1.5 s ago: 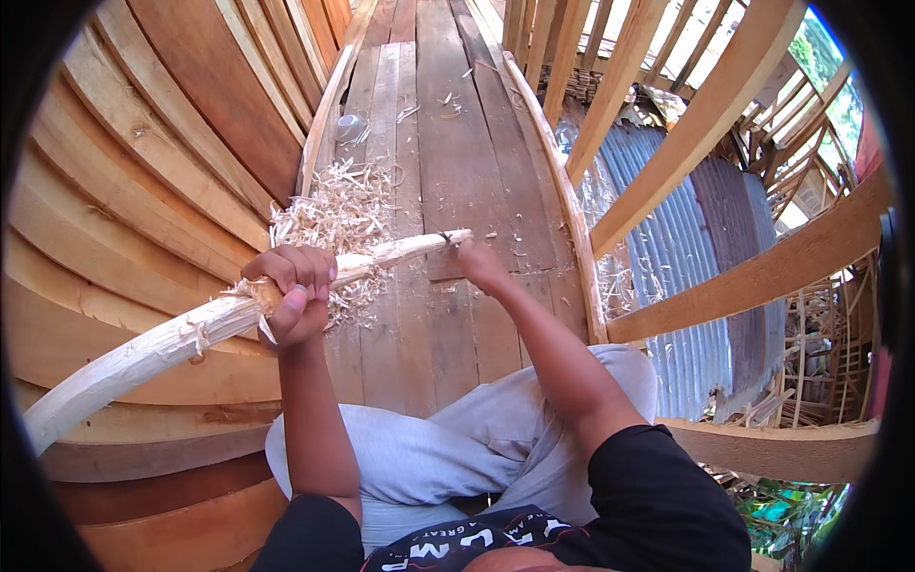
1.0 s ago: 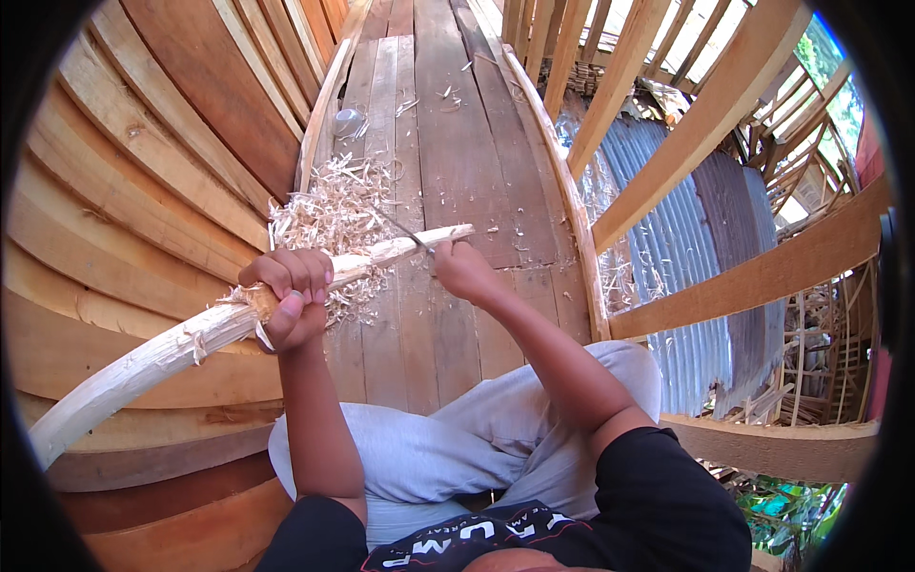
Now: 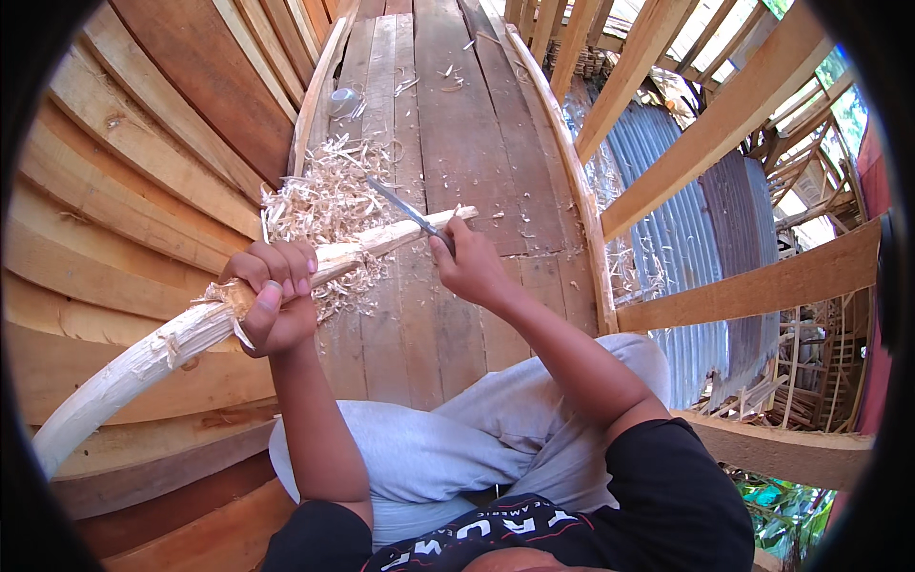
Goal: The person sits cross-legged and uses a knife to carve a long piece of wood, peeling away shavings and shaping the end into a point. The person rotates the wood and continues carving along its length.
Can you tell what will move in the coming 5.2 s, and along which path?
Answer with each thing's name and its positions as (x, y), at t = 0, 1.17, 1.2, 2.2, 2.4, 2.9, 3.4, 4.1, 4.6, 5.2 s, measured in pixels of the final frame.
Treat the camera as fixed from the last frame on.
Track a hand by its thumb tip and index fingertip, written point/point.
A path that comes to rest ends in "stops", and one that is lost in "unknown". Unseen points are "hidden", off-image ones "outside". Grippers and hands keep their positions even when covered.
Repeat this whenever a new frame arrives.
long peeled wooden stick: (233, 303) (190, 330) (187, 334) (237, 301) (235, 296) (227, 305) (248, 297) (238, 298) (232, 301) (241, 298)
carving knife: (432, 230) (480, 210) (472, 212) (426, 241) (438, 229) (419, 237) (493, 233) (458, 228) (435, 234) (470, 228)
left hand: (272, 294)/(263, 292) (225, 318)/(218, 314) (224, 319)/(217, 313) (265, 264)/(254, 266) (261, 262)/(255, 264) (265, 266)/(256, 271) (282, 262)/(275, 265) (268, 252)/(256, 261) (273, 256)/(256, 265) (279, 253)/(264, 263)
right hand: (435, 236)/(447, 250) (487, 218)/(493, 238) (480, 221)/(485, 239) (440, 243)/(450, 263) (450, 236)/(457, 253) (431, 242)/(442, 257) (499, 229)/(506, 245) (462, 235)/(466, 256) (445, 245)/(456, 256) (478, 232)/(483, 242)

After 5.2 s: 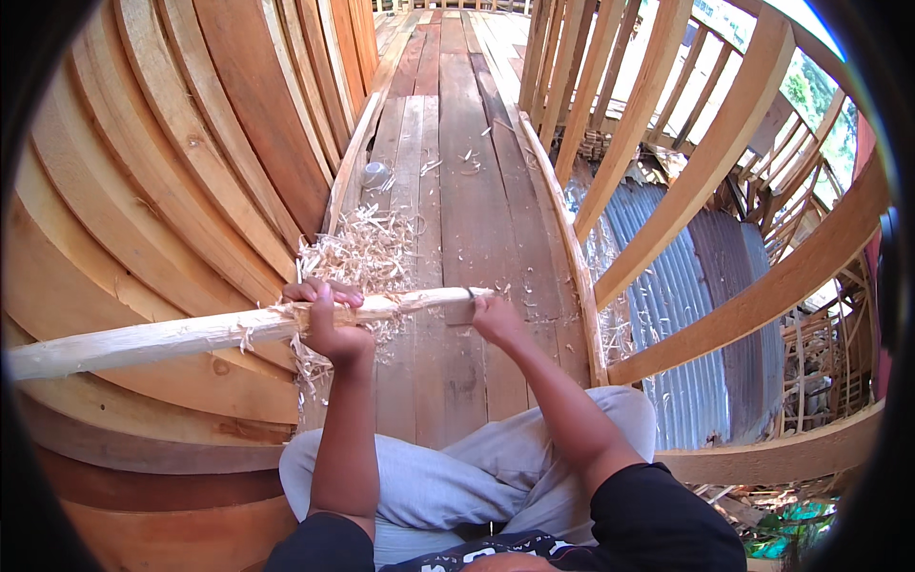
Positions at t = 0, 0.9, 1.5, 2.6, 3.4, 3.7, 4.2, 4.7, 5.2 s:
long peeled wooden stick: (286, 319) (275, 317) (280, 311) (272, 316) (272, 303) (269, 309) (278, 304) (280, 316) (287, 313)
carving knife: (472, 296) (475, 294) (466, 293) (431, 293) (447, 288) (420, 293) (491, 291) (444, 295) (443, 297)
left hand: (324, 288)/(310, 295) (303, 286)/(293, 291) (303, 280)/(297, 284) (296, 284)/(295, 293) (292, 274)/(301, 284) (288, 279)/(298, 286) (297, 272)/(305, 282) (304, 284)/(295, 289) (320, 295)/(308, 296)
right hand: (479, 300)/(483, 309) (483, 296)/(488, 315) (472, 294)/(477, 313) (441, 299)/(448, 321) (457, 293)/(461, 311) (433, 301)/(440, 320) (488, 294)/(493, 311) (452, 300)/(459, 322) (452, 306)/(459, 328)

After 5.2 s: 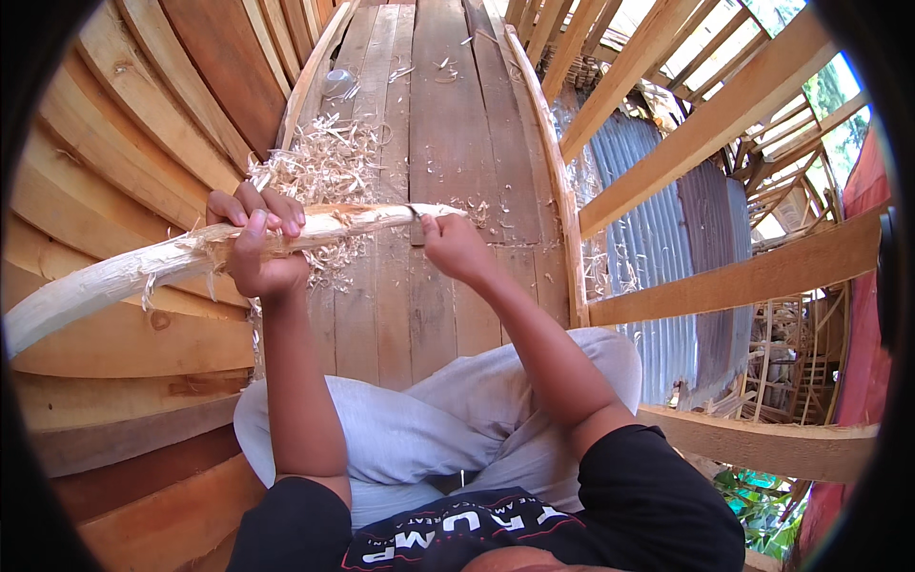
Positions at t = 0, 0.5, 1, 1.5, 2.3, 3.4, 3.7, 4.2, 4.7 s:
long peeled wooden stick: (219, 246) (221, 246) (212, 248) (218, 243) (213, 244) (268, 203) (291, 217) (281, 225) (272, 234)
carving knife: (416, 213) (436, 212) (403, 214) (440, 210) (405, 217) (416, 200) (404, 203) (419, 207) (360, 223)
left hand: (257, 219)/(244, 222) (259, 215)/(243, 217) (252, 216)/(239, 219) (258, 211)/(242, 214) (244, 206)/(229, 212) (239, 178)/(243, 175) (270, 204)/(255, 194) (238, 217)/(227, 214) (232, 222)/(217, 227)
right hand: (426, 224)/(434, 250) (444, 217)/(449, 244) (417, 222)/(425, 240) (447, 215)/(453, 234) (417, 224)/(425, 245) (430, 208)/(436, 231) (418, 210)/(425, 236) (426, 213)/(428, 237) (385, 222)/(390, 242)

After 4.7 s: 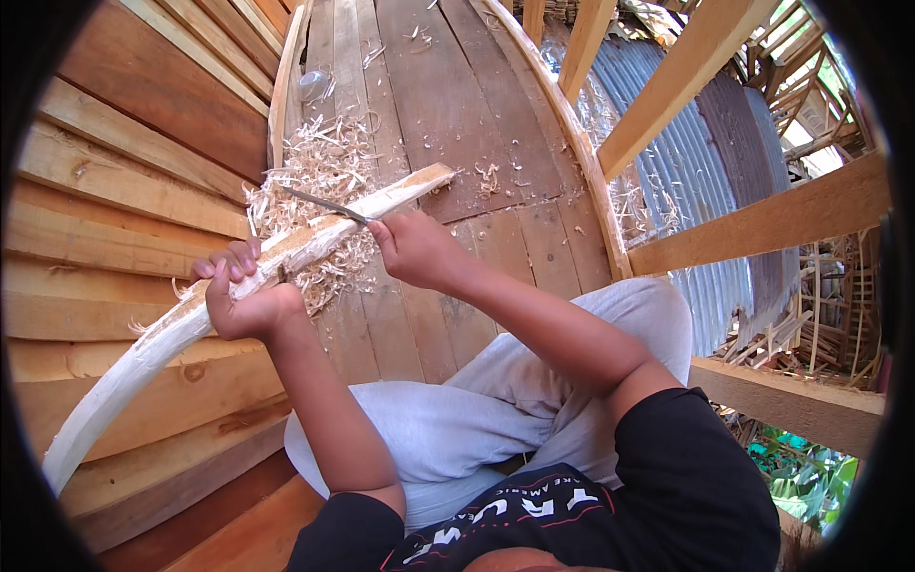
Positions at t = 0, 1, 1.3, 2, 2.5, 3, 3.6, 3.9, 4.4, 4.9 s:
long peeled wooden stick: (265, 265) (271, 260) (284, 256) (267, 262) (267, 262) (263, 268) (265, 265) (267, 264) (290, 258) (296, 263)
carving knife: (362, 220) (394, 190) (384, 199) (397, 195) (410, 197) (383, 208) (423, 190) (429, 186) (444, 180) (416, 194)
left hand: (222, 267)/(211, 276) (240, 278)/(223, 272) (258, 297)/(232, 284) (233, 268)/(216, 264) (226, 267)/(211, 265) (229, 272)/(210, 268) (227, 272)/(210, 268) (236, 278)/(216, 270) (257, 298)/(232, 284) (265, 313)/(241, 302)
right hand: (387, 212)/(399, 231) (411, 194)/(427, 218) (400, 201)/(421, 228) (412, 199)/(429, 222) (416, 199)/(434, 227) (393, 210)/(413, 230) (428, 190)/(443, 210) (437, 188)/(451, 211) (453, 179)/(468, 200) (435, 187)/(457, 208)

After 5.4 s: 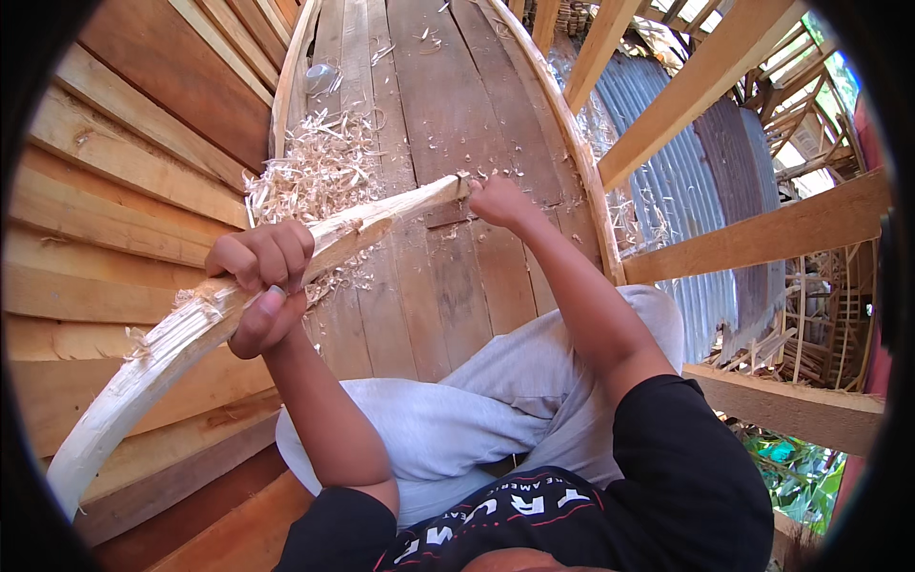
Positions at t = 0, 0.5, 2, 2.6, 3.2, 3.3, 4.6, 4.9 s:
long peeled wooden stick: (313, 249) (318, 247) (196, 330) (174, 352) (176, 355) (175, 358) (177, 365) (174, 383)
carving knife: (463, 179) (489, 188) (465, 218) (476, 250) (490, 213) (538, 187) (480, 228) (433, 270)
left hand: (275, 298)/(249, 282) (279, 281)/(253, 266) (154, 370)/(131, 353) (136, 398)/(116, 383) (135, 403)/(117, 391) (136, 406)/(118, 393) (136, 395)/(116, 377) (131, 412)/(111, 393)
right hand: (472, 179)/(487, 198) (492, 200)/(499, 200) (455, 219)/(460, 208) (471, 245)/(476, 239) (480, 210)/(482, 213) (527, 181)/(529, 183) (459, 247)/(462, 243) (425, 281)/(427, 274)

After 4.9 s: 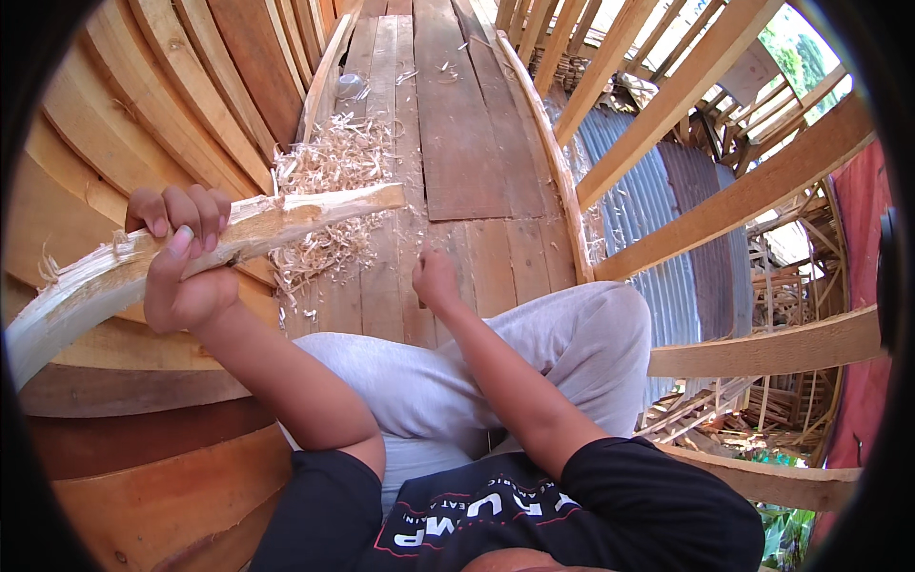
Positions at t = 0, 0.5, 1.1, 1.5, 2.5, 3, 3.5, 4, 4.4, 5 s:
long peeled wooden stick: (237, 230) (236, 231) (231, 229) (237, 227) (250, 221) (250, 220) (225, 232) (229, 231) (242, 221) (281, 205)
carving knife: (423, 266) (483, 289) (480, 251) (467, 243) (462, 242) (504, 216) (452, 252) (448, 231) (468, 189) (469, 182)
left hand: (180, 241)/(158, 226) (174, 244)/(154, 226) (169, 247)/(150, 232) (173, 249)/(154, 232) (190, 232)/(169, 215) (189, 230)/(167, 216) (165, 247)/(145, 236) (168, 248)/(150, 240) (185, 235)/(161, 224) (243, 199)/(221, 186)
right hand: (420, 268)/(421, 264) (477, 273)/(479, 277) (482, 252)/(484, 255) (545, 234)/(546, 234) (475, 251)/(498, 256) (503, 233)/(506, 231) (477, 250)/(473, 241) (471, 234)/(466, 225) (481, 203)/(476, 195) (472, 194)/(474, 201)

